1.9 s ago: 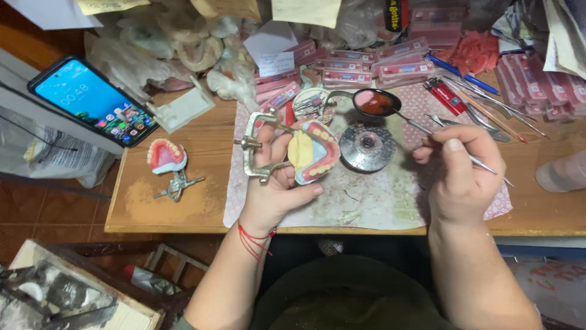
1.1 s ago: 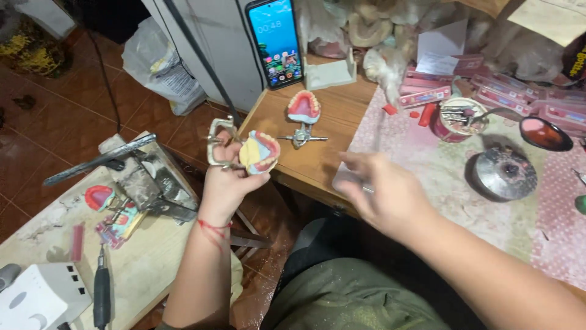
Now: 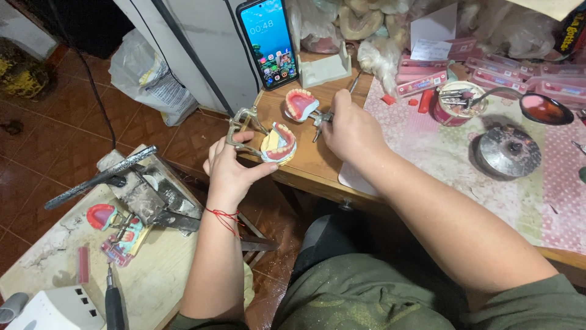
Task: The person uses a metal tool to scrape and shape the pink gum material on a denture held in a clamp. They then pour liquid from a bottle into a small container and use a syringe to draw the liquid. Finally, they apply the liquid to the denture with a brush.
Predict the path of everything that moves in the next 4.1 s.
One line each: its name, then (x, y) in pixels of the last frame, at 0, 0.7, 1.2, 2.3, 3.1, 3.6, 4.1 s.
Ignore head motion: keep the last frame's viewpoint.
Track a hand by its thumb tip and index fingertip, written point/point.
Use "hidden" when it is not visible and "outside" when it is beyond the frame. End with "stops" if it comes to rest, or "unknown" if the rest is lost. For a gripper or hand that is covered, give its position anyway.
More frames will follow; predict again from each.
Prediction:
lower denture model on metal articulator frame: (270, 142) (274, 139) (277, 130) stops
upper denture model on metal clamp: (301, 105) (304, 109) (335, 121) (454, 203) (431, 169) (434, 174) (434, 176)
metal wax carving tool: (348, 92) (359, 83) (398, 74) outside (585, 178) stops
left hand: (279, 171)/(250, 137) (282, 164)/(257, 156) (272, 155)/(264, 146) (478, 240)/(474, 183) (451, 197)/(450, 150) (446, 202)/(454, 154) (440, 193)/(456, 156)
right hand: (325, 126)/(337, 111) (327, 120)/(342, 104) (366, 111)/(376, 98) outside/(545, 136) outside/(573, 169) outside/(566, 164) outside/(563, 164)

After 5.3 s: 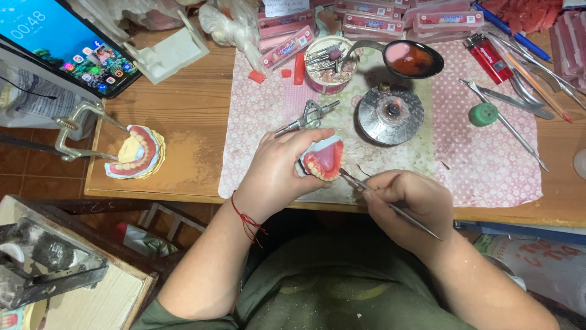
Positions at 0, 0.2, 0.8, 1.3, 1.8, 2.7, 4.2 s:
metal wax carving tool: (390, 204) (389, 203) (381, 199) (393, 202) (391, 199) (385, 204) (377, 208)
right hand: (363, 194)/(377, 202) (361, 191)/(375, 197) (353, 183)/(356, 187) (360, 194)/(377, 201) (359, 190)/(373, 199) (352, 194)/(369, 202) (346, 194)/(360, 203)

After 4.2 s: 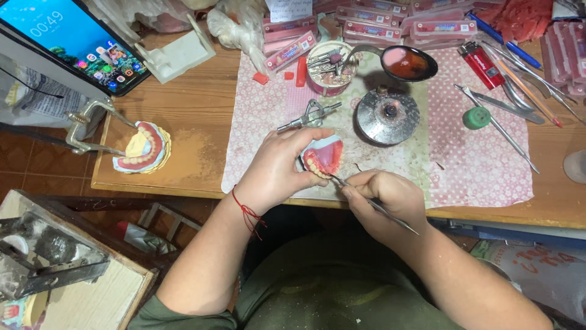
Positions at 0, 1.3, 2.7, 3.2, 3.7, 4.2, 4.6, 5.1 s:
metal wax carving tool: (375, 204) (370, 206) (376, 206) (370, 209) (365, 211) (364, 210) (370, 211) (356, 210)
right hand: (345, 191)/(359, 200) (343, 186)/(355, 199) (348, 184)/(358, 202) (341, 185)/(354, 207) (340, 184)/(352, 203) (339, 184)/(354, 205) (344, 189)/(354, 206) (334, 185)/(349, 207)

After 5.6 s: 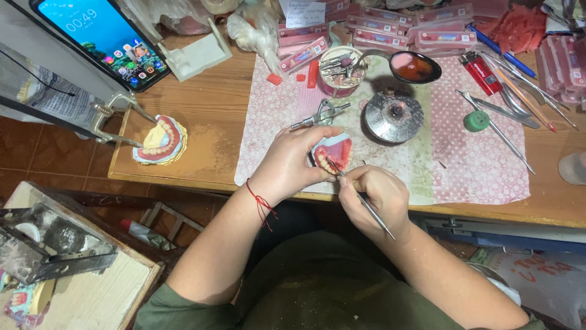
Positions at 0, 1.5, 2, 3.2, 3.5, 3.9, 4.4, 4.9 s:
metal wax carving tool: (363, 202) (354, 198) (361, 198) (361, 195) (358, 197) (349, 197) (351, 199) (355, 199)
left hand: (336, 181)/(341, 130) (331, 178)/(340, 131) (333, 181)/(341, 131) (334, 183)/(340, 133) (332, 177)/(340, 132) stops
right hand: (344, 176)/(358, 199) (337, 175)/(349, 196) (343, 172)/(356, 194) (342, 171)/(352, 191) (333, 176)/(344, 191) stops

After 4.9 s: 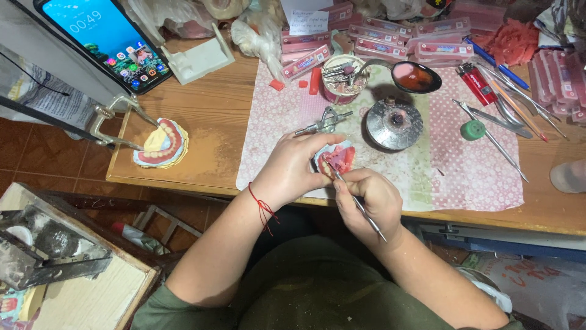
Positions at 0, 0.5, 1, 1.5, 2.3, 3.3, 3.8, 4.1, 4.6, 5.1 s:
metal wax carving tool: (358, 204) (362, 200) (357, 204) (369, 195) (384, 194) (359, 151) (408, 142) (491, 138) (462, 55) (499, 91)
scrap of pink wax: hidden hidden hidden (344, 149) (347, 150) (355, 151) (361, 152) (428, 132) (422, 75) (417, 79)
left hand: (332, 180)/(344, 138) (331, 183)/(344, 138) (330, 182)/(344, 138) (336, 189)/(344, 137) (337, 191)/(344, 138) (335, 190)/(336, 143) (335, 189)/(338, 141) (335, 186)/(337, 144) stops
right hand: (337, 178)/(348, 195) (338, 180)/(348, 194) (337, 180)/(348, 196) (348, 174)/(361, 186) (358, 173)/(368, 182) (333, 162)/(349, 162) (361, 154)/(394, 159) (434, 129)/(486, 135) (433, 75)/(453, 69) (438, 92)/(482, 111)

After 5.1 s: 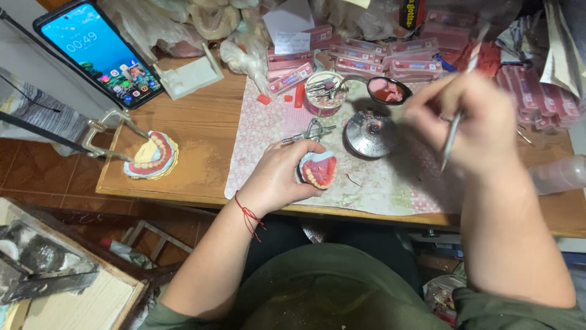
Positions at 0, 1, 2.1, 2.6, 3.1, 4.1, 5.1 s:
upper denture model on metal clamp: (318, 169) (310, 170) (318, 170) (315, 166) (293, 144) (277, 130) (312, 163)
metal wax carving tool: (461, 103) (333, 174) (361, 183) (498, 125) (503, 64) (388, 219) (430, 167)
left hand: (319, 192)/(322, 154) (317, 194)/(321, 152) (317, 193)/(321, 150) (315, 189)/(317, 152) (305, 168)/(294, 130) (296, 156)/(275, 116) (314, 184)/(316, 147)
right hand: (409, 104)/(447, 120) (329, 185)/(330, 182) (346, 189)/(352, 177) (464, 134)/(493, 128) (497, 57)/(512, 51) (352, 248)/(378, 214) (424, 161)/(418, 155)

